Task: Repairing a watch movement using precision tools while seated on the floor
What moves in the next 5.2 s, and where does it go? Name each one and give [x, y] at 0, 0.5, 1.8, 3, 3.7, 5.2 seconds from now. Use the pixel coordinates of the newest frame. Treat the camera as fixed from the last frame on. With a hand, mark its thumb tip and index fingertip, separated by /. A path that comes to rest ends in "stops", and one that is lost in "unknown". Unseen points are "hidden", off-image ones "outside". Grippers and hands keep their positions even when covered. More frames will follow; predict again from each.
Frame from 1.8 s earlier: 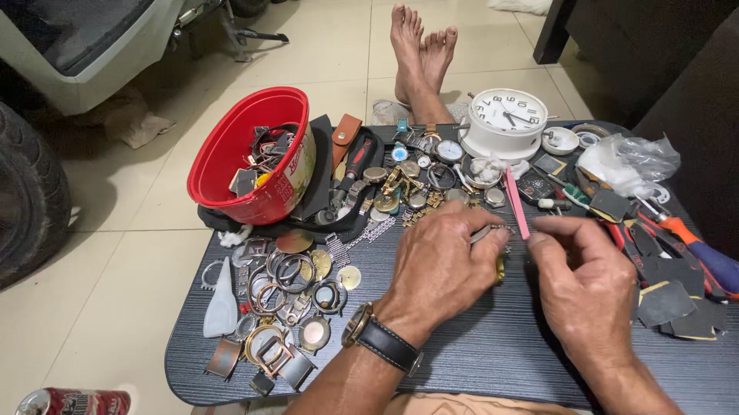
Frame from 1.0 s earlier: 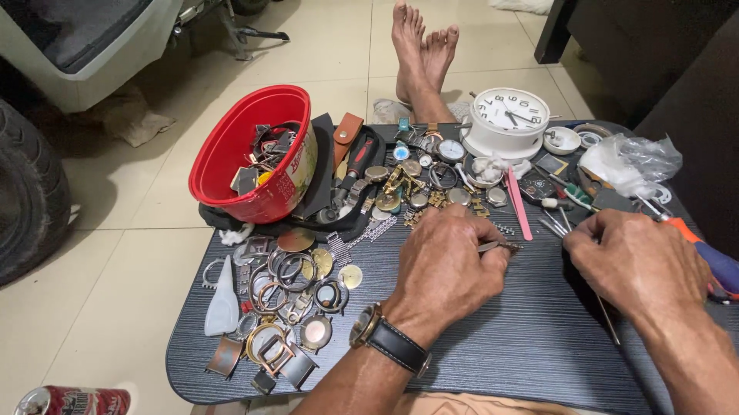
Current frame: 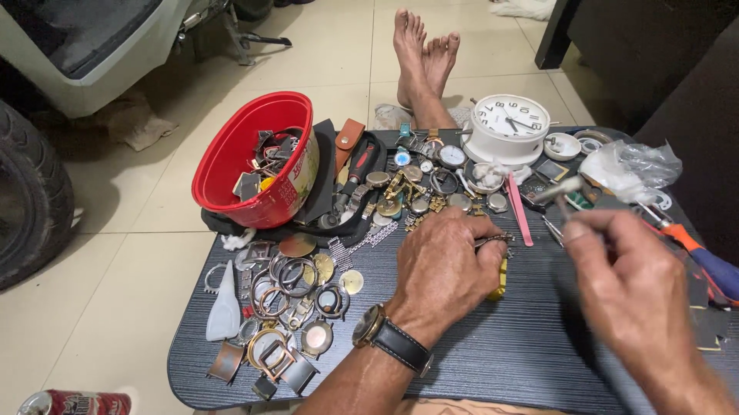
small watchmaker's hammer: [566, 207] [523, 240] [573, 207] [550, 217] hidden [629, 326]
thin metal pin punch: [552, 232] [552, 232] [552, 232] [552, 232] [562, 212] [529, 221]
right hand: [578, 236]/[578, 231] [550, 269]/[547, 262] [581, 237]/[593, 229] [563, 241]/[574, 236] [555, 215]/[559, 188] [518, 225]/[521, 218]

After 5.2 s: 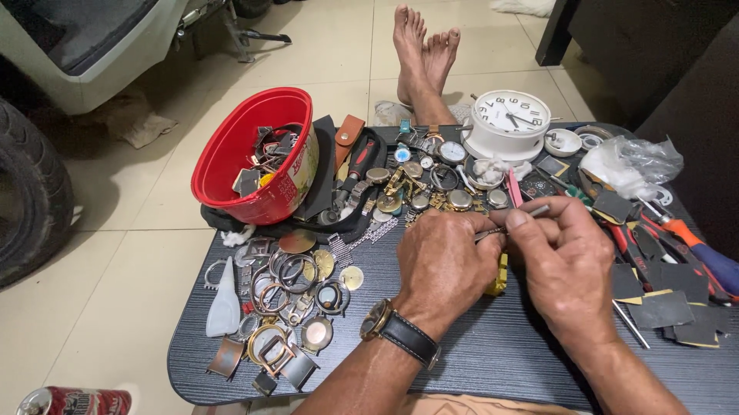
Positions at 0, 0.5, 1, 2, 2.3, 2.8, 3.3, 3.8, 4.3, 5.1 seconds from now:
silver metal watch band: [490, 233] [484, 241] [480, 228] [471, 204] [474, 212] [494, 230] [502, 232] [498, 230] [509, 238] [506, 237]
thin metal pin punch: [528, 217] [524, 224] [522, 225] hidden hidden hidden hidden hidden hidden [545, 222]
left hand: [491, 241]/[494, 233] [496, 239]/[490, 249] [503, 236]/[505, 237] [496, 215]/[486, 236] [480, 208]/[475, 237] [493, 221]/[489, 233] [506, 234]/[499, 242] [509, 235]/[495, 240] [496, 229]/[494, 197] [515, 244]/[514, 237]
right hand: [517, 220]/[519, 213] [503, 228]/[508, 214] [507, 229]/[507, 230] [506, 233]/[512, 221] [503, 240]/[501, 241] [520, 243]/[513, 227] [520, 214]/[535, 217] [530, 220]/[541, 220] [553, 219]/[553, 217] [552, 223]/[555, 210]

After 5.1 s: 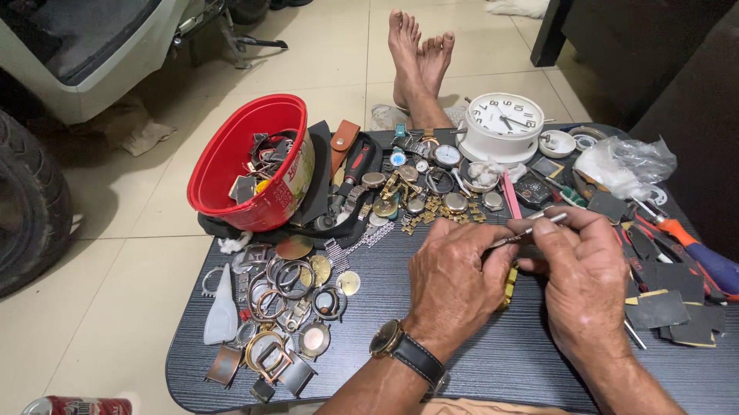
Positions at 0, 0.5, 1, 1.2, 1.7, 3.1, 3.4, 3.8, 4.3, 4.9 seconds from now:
thin metal pin punch: [540, 226] [542, 227] [542, 226] [542, 226] [544, 226] hidden [520, 215] [530, 217] [541, 220] hidden
left hand: [510, 248]/[509, 241] [506, 249]/[507, 238] [507, 249]/[507, 239] [506, 250]/[507, 240] [506, 250]/[508, 242] [516, 234]/[506, 223] [512, 239]/[511, 231] [513, 247]/[515, 239] [494, 239]/[498, 228] [465, 206]/[464, 190]
right hand: [546, 227]/[550, 214] [553, 225]/[552, 216] [551, 225]/[551, 218] [550, 225]/[551, 217] [541, 227]/[552, 223] [514, 255]/[510, 247] [533, 236]/[524, 210] [548, 219]/[549, 222] [522, 238]/[517, 230] [523, 240]/[518, 222]

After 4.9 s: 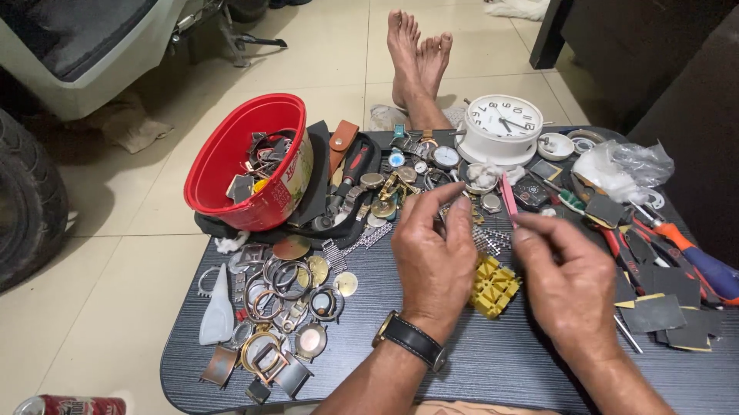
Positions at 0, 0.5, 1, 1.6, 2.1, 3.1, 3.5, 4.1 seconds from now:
silver metal watch band: [490, 240] [489, 238] [509, 236] [481, 241] [492, 247] [484, 237] [483, 239] [493, 242]
left hand: [464, 206]/[463, 189] [466, 213]/[475, 197] [488, 243]/[506, 218] [476, 253]/[475, 248] [481, 258]/[485, 254] [472, 249]/[479, 237] [484, 244]/[484, 239] [495, 251]/[494, 243]
right hand: [522, 240]/[516, 222] [473, 271]/[484, 218] [513, 248]/[510, 229] [498, 255]/[497, 241] [505, 266]/[501, 251] [500, 251]/[491, 237] [513, 250]/[496, 229] [551, 223]/[552, 208]

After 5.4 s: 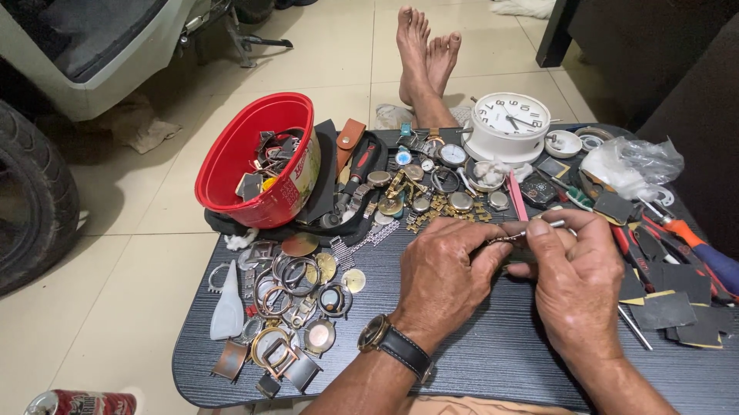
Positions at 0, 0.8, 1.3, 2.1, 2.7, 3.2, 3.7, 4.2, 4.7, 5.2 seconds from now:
silver metal watch band: [501, 240] [509, 235] [503, 230] [495, 222] [495, 223] [498, 226] [498, 235] stops
thin metal pin punch: [543, 229] [549, 225] [544, 224] [520, 239] [521, 234] [535, 225] [527, 237] [546, 221] stops
left hand: [501, 250]/[501, 240] [509, 243]/[511, 239] [507, 246]/[510, 240] [504, 224]/[502, 219] [504, 226]/[499, 222] [499, 236]/[504, 228] [504, 242]/[503, 233] [507, 244]/[504, 236] [511, 243]/[506, 236] [514, 246]/[509, 236]
right hand: [538, 227]/[549, 221] [533, 227]/[549, 222] [522, 223]/[528, 232] [509, 253]/[509, 236] [508, 247]/[508, 233] [517, 237]/[537, 215] [545, 227]/[537, 209] [550, 223]/[546, 211] [542, 222]/[538, 213] [542, 223]/[537, 212]

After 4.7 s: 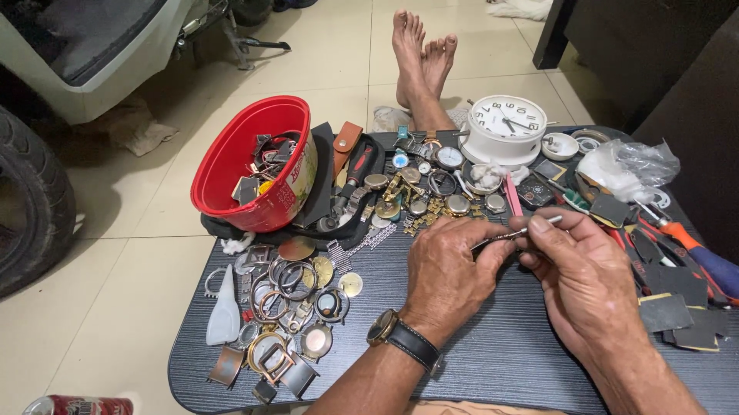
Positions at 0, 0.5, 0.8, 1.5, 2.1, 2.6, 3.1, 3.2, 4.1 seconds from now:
silver metal watch band: [494, 239] [495, 240] [494, 242] hidden hidden [512, 230] [494, 224] [493, 226] [484, 240]
thin metal pin punch: [540, 225] [541, 225] [542, 226] [537, 230] [544, 228] [524, 239] stops
left hand: [511, 246]/[505, 239] [513, 248]/[508, 238] [512, 246]/[511, 238] [505, 240]/[510, 237] [508, 247]/[511, 244] [511, 229]/[511, 226] [505, 226]/[501, 222] [506, 225]/[506, 224] [494, 246]/[491, 236]
right hand: [541, 225]/[537, 216] [541, 226]/[536, 215] [541, 226]/[540, 216] [520, 232]/[530, 224] [527, 229]/[530, 221] [512, 258]/[509, 235] [509, 250]/[508, 228] [514, 247]/[511, 238] [513, 251]/[515, 230]

